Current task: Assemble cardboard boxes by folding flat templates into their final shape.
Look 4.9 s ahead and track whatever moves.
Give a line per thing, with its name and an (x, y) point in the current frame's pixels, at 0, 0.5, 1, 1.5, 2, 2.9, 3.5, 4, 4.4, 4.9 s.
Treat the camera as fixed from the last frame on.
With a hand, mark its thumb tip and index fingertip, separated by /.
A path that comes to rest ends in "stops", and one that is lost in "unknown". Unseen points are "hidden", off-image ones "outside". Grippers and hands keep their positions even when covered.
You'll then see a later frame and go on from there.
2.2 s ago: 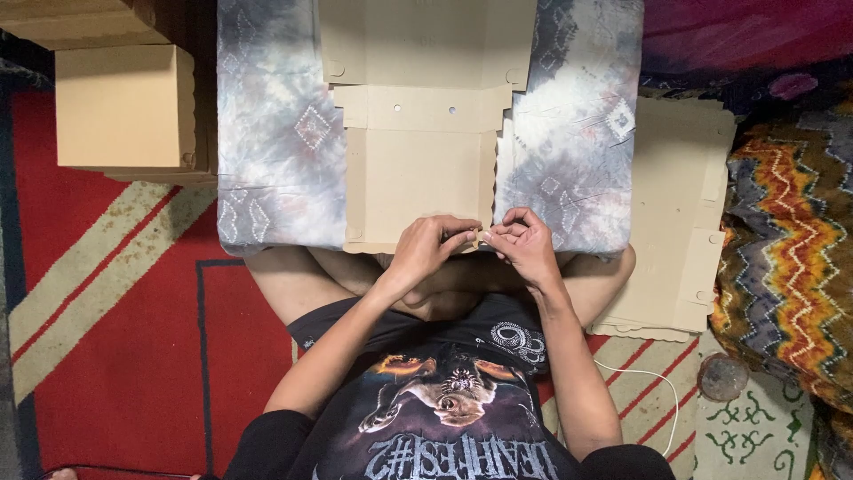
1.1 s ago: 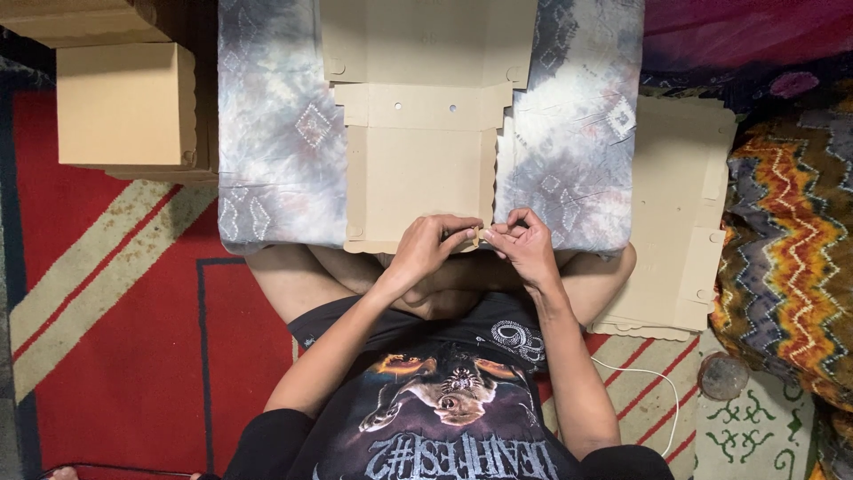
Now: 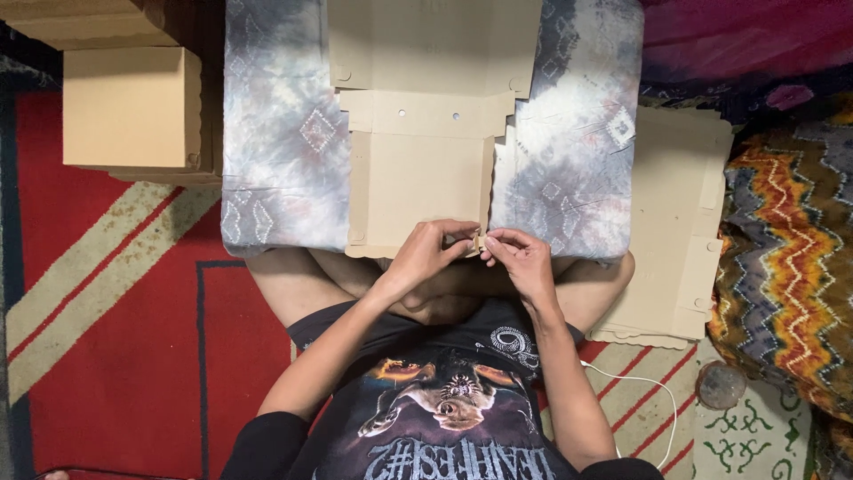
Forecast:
left hand: (470, 243)/(475, 226) (476, 242)/(474, 228) (476, 238)/(474, 231) (470, 245)/(471, 220) (397, 254)/(400, 243) (377, 256)/(371, 238) (365, 235)/(366, 223) (365, 234)/(359, 216) (368, 241)/(361, 217) (377, 242)/(365, 222)
right hand: (491, 241)/(488, 235) (485, 243)/(480, 234) (485, 243)/(483, 233) (485, 245)/(481, 236) (464, 262)/(468, 250) (398, 254)/(402, 245) (374, 259)/(382, 254) (377, 255)/(385, 253) (385, 246)/(391, 241) (393, 247)/(396, 245)

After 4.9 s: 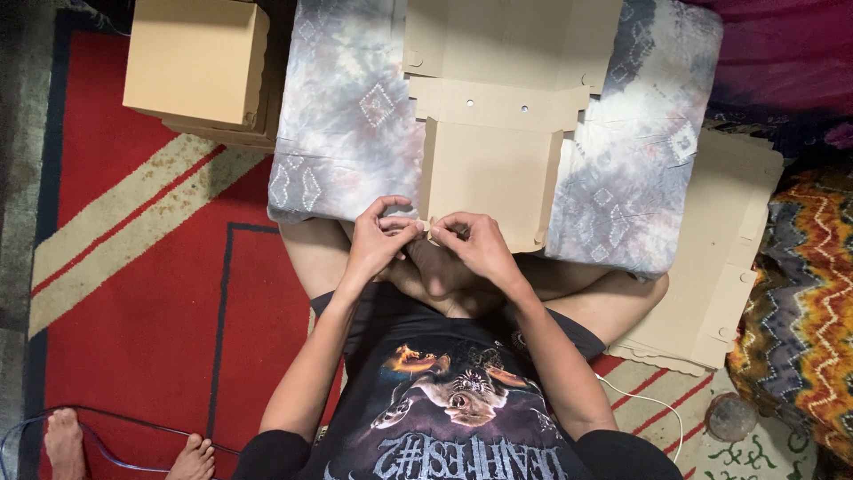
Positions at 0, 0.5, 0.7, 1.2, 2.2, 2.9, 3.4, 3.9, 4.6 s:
brown cardboard pizza box template: (497, 99) (496, 97) (497, 99) (497, 97) (498, 98) (497, 99) (500, 99) (495, 113) (464, 128)
left hand: (418, 225)/(407, 203) (418, 224)/(408, 204) (419, 226)/(410, 205) (419, 227)/(421, 219) (427, 229)/(426, 214) (418, 234)/(422, 214) (424, 235)/(428, 163) (414, 215)/(414, 176) (337, 181)/(362, 148)
right hand: (435, 232)/(437, 230) (435, 233)/(436, 231) (435, 232)/(434, 231) (434, 232)/(437, 226) (442, 243)/(431, 224) (487, 250)/(484, 234) (525, 254)/(558, 186) (564, 198)/(582, 178) (613, 82)/(676, 50)

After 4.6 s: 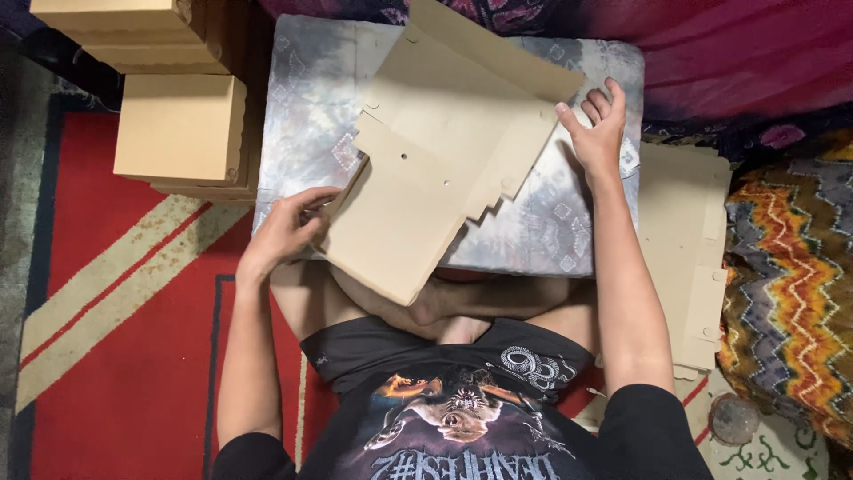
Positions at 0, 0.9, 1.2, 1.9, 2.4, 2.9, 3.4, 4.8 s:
brown cardboard pizza box template: (429, 163) (424, 169) (418, 156) (424, 147) (422, 153) (430, 159) (451, 130) (456, 114)
left hand: (316, 221)/(337, 189) (403, 228)/(390, 250) (398, 227)/(388, 217) (370, 189)/(364, 160) (363, 140)/(351, 130) (370, 150)/(364, 141) (398, 93)/(397, 85) (486, 232)/(482, 225)
right hand: (557, 111)/(606, 79) (560, 205)/(590, 176) (555, 186)/(564, 184) (528, 211)/(541, 205) (500, 185)/(510, 159) (473, 125)/(487, 88) (509, 99)/(512, 97) (532, 199)/(544, 182)

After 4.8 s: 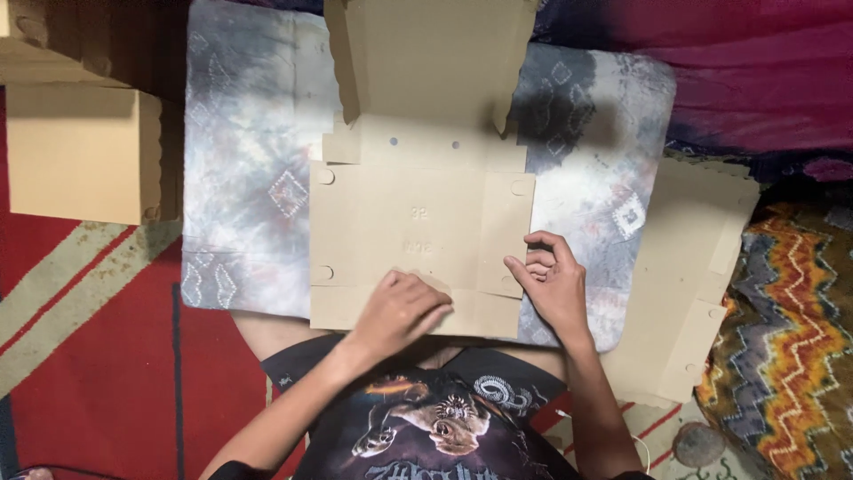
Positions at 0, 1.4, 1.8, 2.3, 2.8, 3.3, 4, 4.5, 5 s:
brown cardboard pizza box template: (424, 149) (424, 171) (420, 174) (421, 175) (423, 173) (423, 172) (422, 176) (424, 173) (427, 180)
left hand: (446, 309)/(443, 300) (466, 342)/(445, 329) (471, 334)/(459, 316) (472, 317)/(466, 308) (473, 306)/(466, 301) (472, 309)/(466, 301) (469, 309)/(467, 293) (473, 311)/(476, 280) (475, 312)/(470, 290)
right hand: (509, 261)/(526, 239) (509, 281)/(519, 264) (502, 285)/(509, 275) (493, 289)/(501, 272) (490, 287)/(500, 274) (492, 286)/(501, 275) (491, 288)/(492, 281) (497, 285)/(492, 282) (488, 307)/(485, 294)

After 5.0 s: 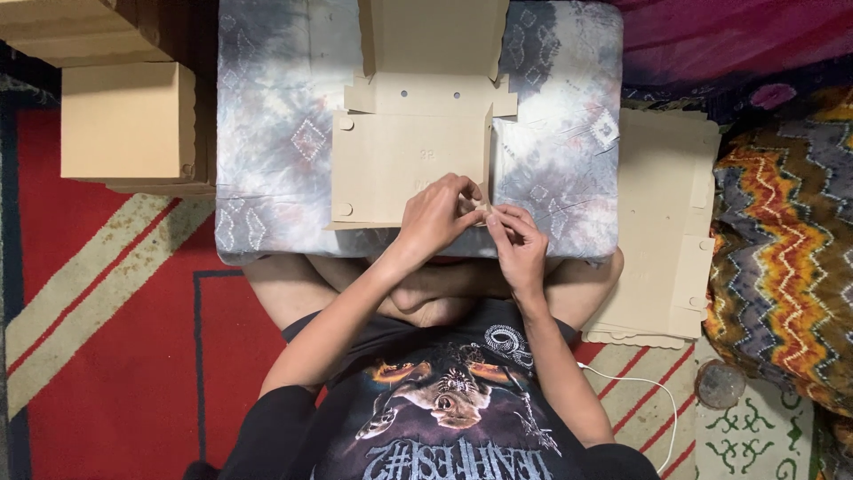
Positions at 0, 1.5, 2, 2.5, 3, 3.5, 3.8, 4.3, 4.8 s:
brown cardboard pizza box template: (428, 104) (427, 119) stops
left hand: (483, 215)/(476, 199) (369, 256)/(376, 242) (336, 233)/(335, 218) (366, 231)/(365, 217) (368, 233)/(369, 225) (392, 247)/(390, 224) stops
right hand: (494, 220)/(490, 212) (518, 212)/(516, 191) (406, 265)/(407, 253) (394, 274)/(399, 263) (396, 253)/(407, 257) (409, 253)/(413, 249) (409, 249)/(413, 244) (409, 246)/(413, 246) (407, 241)/(411, 240)

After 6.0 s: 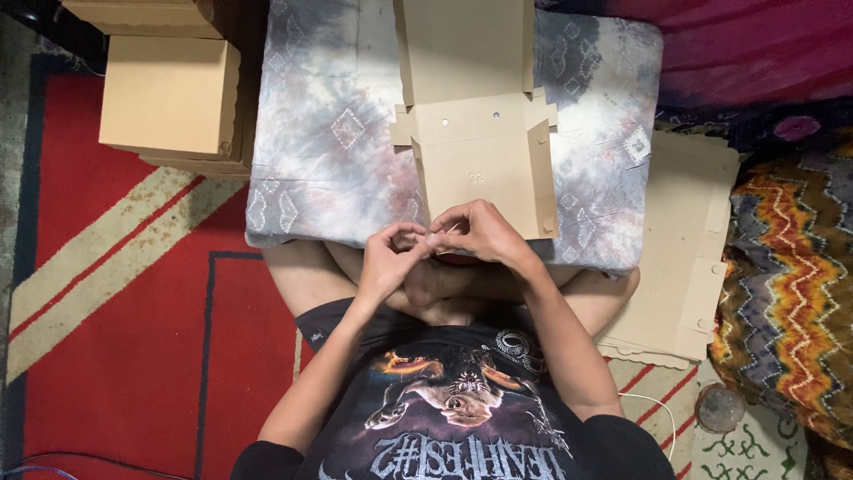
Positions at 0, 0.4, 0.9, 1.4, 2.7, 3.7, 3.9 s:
left hand: (429, 239)/(427, 232) (435, 243)/(423, 249) (400, 228)/(387, 235) (420, 185)/(410, 167) (531, 178)/(512, 175) (528, 103)/(511, 119) (524, 105)/(510, 117)
right hand: (437, 241)/(436, 230) (434, 238)/(432, 229) (518, 196)/(530, 180) (521, 183)/(524, 166) (529, 122)/(524, 120) (535, 154)/(532, 159) (535, 152)/(529, 160)

